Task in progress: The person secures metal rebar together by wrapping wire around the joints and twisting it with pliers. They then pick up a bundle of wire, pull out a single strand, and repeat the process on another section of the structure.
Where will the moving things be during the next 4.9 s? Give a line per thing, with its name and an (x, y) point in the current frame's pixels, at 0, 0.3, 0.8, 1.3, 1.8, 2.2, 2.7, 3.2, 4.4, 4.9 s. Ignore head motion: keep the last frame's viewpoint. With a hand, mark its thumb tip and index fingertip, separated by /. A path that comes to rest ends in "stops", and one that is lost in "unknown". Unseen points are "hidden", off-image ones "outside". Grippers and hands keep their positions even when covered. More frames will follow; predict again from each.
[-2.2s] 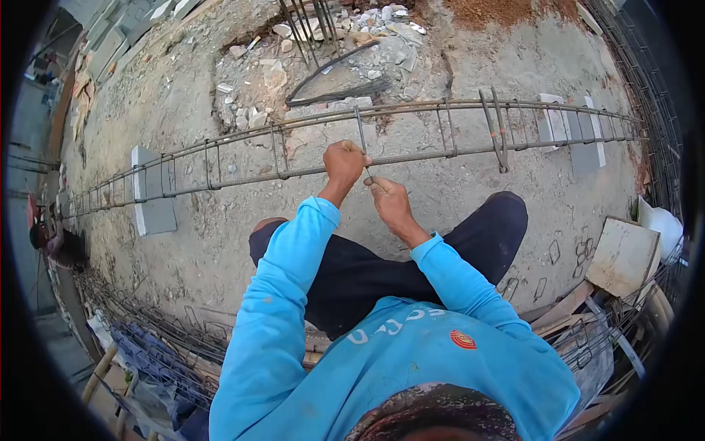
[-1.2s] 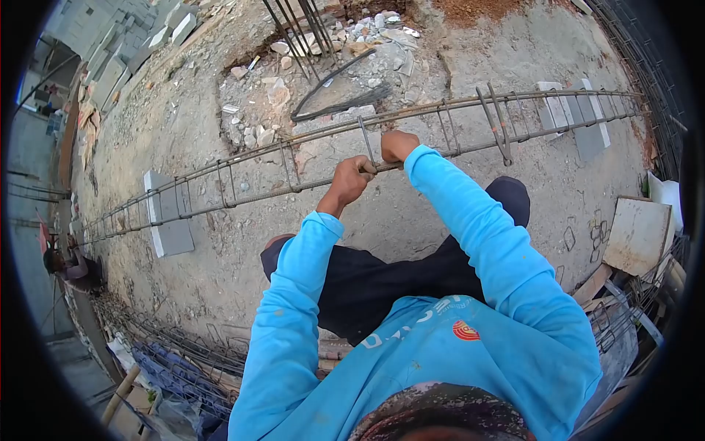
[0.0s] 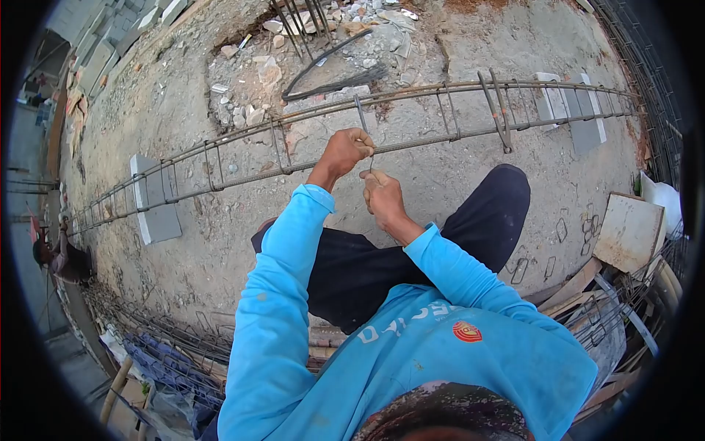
long-handled steel pliers: (497, 108) (497, 108) (497, 108) (497, 108) (511, 97) (497, 144) (408, 196) (396, 187) (387, 193) (402, 192)
thin tie wire strand: (371, 164) (370, 164) (364, 175) (385, 197) (386, 212) (384, 214) (375, 222) (376, 225) (375, 166) hidden
left hand: (370, 154)/(370, 148) (372, 153)/(369, 148) (371, 150)/(369, 147) (354, 144)/(345, 142) (368, 165)/(381, 166) (368, 163)/(379, 164) (370, 169)/(375, 170) (370, 170)/(373, 172) (384, 163)/(383, 162) (402, 172)/(400, 176)
right hand: (365, 180)/(358, 183) (366, 169)/(367, 175) (364, 178)/(361, 189) (507, 134)/(520, 122) (519, 119)/(530, 117) (517, 93)/(491, 96) (399, 217)/(395, 197) (405, 205)/(397, 169) (393, 209)/(386, 195) (400, 223)/(403, 225)

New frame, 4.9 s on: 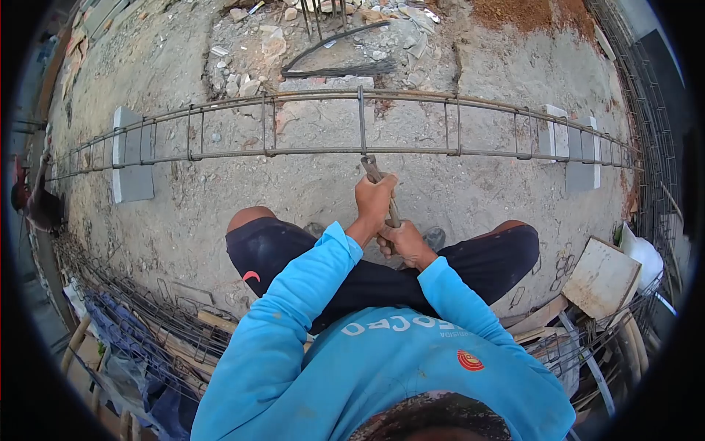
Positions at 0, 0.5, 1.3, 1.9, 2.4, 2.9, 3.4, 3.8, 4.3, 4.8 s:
long-handled steel pliers: (388, 198) (416, 186) (399, 192) (398, 193) (386, 204) (387, 203) (382, 204) (392, 216) (415, 161) (488, 129)
thin tie wire strand: hidden hidden hidden hidden hidden (410, 259) (408, 220) (405, 184) (400, 134) (367, 139)
left hand: (392, 177)/(390, 181) (401, 148)/(408, 157) (396, 165)/(397, 175) (398, 161)/(406, 164) (384, 155)/(400, 162) (386, 161)/(394, 165) (380, 161)/(383, 171) (413, 177)/(401, 183) (409, 126)/(402, 129) (346, 83)/(344, 90)
right hand: (380, 230)/(382, 233) (425, 213)/(433, 199) (403, 218)/(412, 220) (395, 229)/(416, 214) (393, 225)/(382, 238) (394, 230)/(376, 237) (380, 223)/(367, 228) (378, 233)/(370, 230) (407, 180)/(405, 172) (491, 146)/(488, 130)

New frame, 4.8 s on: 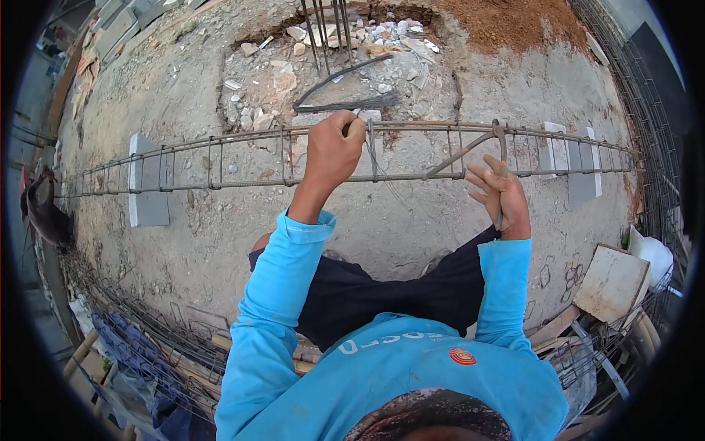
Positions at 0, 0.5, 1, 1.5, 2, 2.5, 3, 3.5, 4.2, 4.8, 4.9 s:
long-handled steel pliers: (487, 154) (476, 144) (479, 149) stops
thin tie wire strand: (380, 171) (379, 157) (385, 144) (413, 138) (376, 148) (314, 207) (261, 234) (285, 232) (316, 212) stops
left hand: (361, 122)/(358, 129) (353, 114)/(354, 124) (363, 109)/(370, 116) (384, 95)/(385, 97) (344, 108)/(343, 104) (294, 177)/(310, 170) (223, 186)/(230, 180) (265, 193)/(283, 193) (289, 169)/(286, 167) (279, 150)/(275, 157) (267, 140)/(265, 154)
right hand: (490, 170)/(487, 155) (486, 153)/(493, 146) (408, 167)/(396, 166) (426, 167)/(428, 157) (406, 180)/(401, 171) (333, 228)/(329, 219) (299, 268)/(284, 252) (294, 238)/(297, 228) (317, 230)/(314, 230) stops

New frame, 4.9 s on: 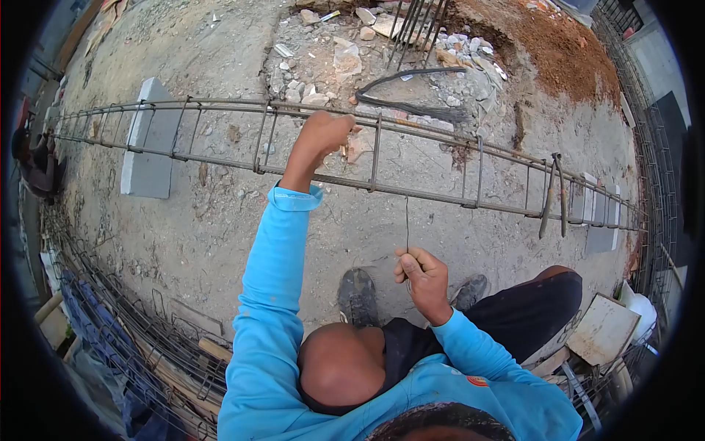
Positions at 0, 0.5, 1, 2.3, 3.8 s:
thin tie wire strand: (408, 234) (389, 240) (370, 217) (373, 191) (374, 194)
left hand: (358, 125)/(345, 142) (373, 147)/(369, 154) (366, 167)/(363, 172) (358, 177)/(367, 179) (362, 189)/(369, 155)
right hand: (405, 257)/(397, 253) (393, 265)/(388, 252) (369, 226)/(364, 217) (379, 202)/(376, 198) (386, 224)/(389, 210)

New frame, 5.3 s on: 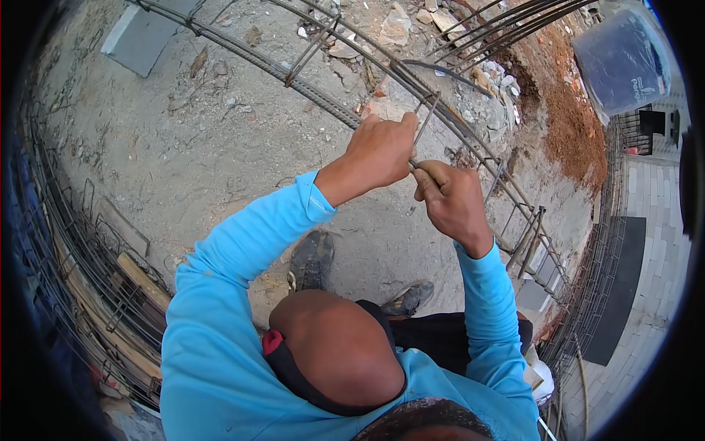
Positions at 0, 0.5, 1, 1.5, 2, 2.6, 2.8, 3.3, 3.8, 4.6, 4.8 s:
long-handled steel pliers: (530, 239) (530, 239) (530, 239) (530, 239) (530, 239) (530, 239) (530, 239) (528, 237) (532, 239) (456, 155) (447, 154)
thin tie wire strand: (414, 164) (420, 147) (419, 149) (424, 159) (423, 182) (426, 209) (433, 217) (439, 221) (439, 217) (433, 220) (431, 219)
left hand: (403, 153)/(407, 134) (401, 153)/(407, 132) (411, 163)/(414, 140) (413, 163)/(414, 143) (411, 159)/(410, 148) (399, 163)/(397, 155) (402, 160)/(397, 155) (404, 162)/(399, 155) (406, 162)/(400, 154) (400, 161)/(392, 156) (397, 157)/(392, 156)
right hand: (417, 175)/(420, 179) (433, 142)/(433, 144) (433, 147)/(429, 145) (447, 167)/(435, 171) (435, 193)/(410, 187) (513, 241)/(521, 242) (515, 234)/(527, 237) (522, 232)/(545, 227) (532, 234)/(528, 237) (482, 168)/(451, 139) (480, 153)/(451, 132)

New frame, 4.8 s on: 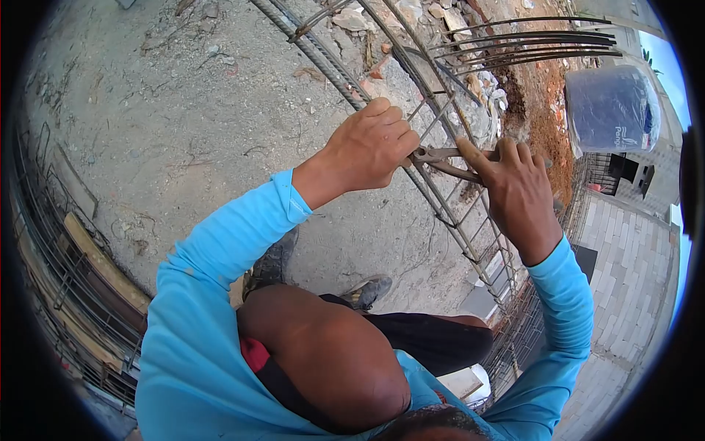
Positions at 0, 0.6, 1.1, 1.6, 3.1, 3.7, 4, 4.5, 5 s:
long-handled steel pliers: (463, 162) (460, 139) (464, 140) (429, 240) (461, 135) (466, 154) (448, 195) (443, 200) (426, 218)
left hand: (400, 151)/(398, 149) (402, 150)/(399, 148) (411, 164)/(426, 141) (470, 213)/(481, 198) (483, 148)/(480, 138) (481, 160)/(479, 143) (470, 201)/(493, 173) (476, 188)/(472, 181) (479, 208)/(494, 190)
right hand: (494, 168)/(469, 139) (482, 151)/(476, 137) (485, 150)/(473, 134) (465, 242)/(468, 232) (526, 145)/(516, 122) (518, 155)/(512, 136) (503, 209)/(508, 202) (493, 226)/(512, 197) (478, 255)/(485, 264)

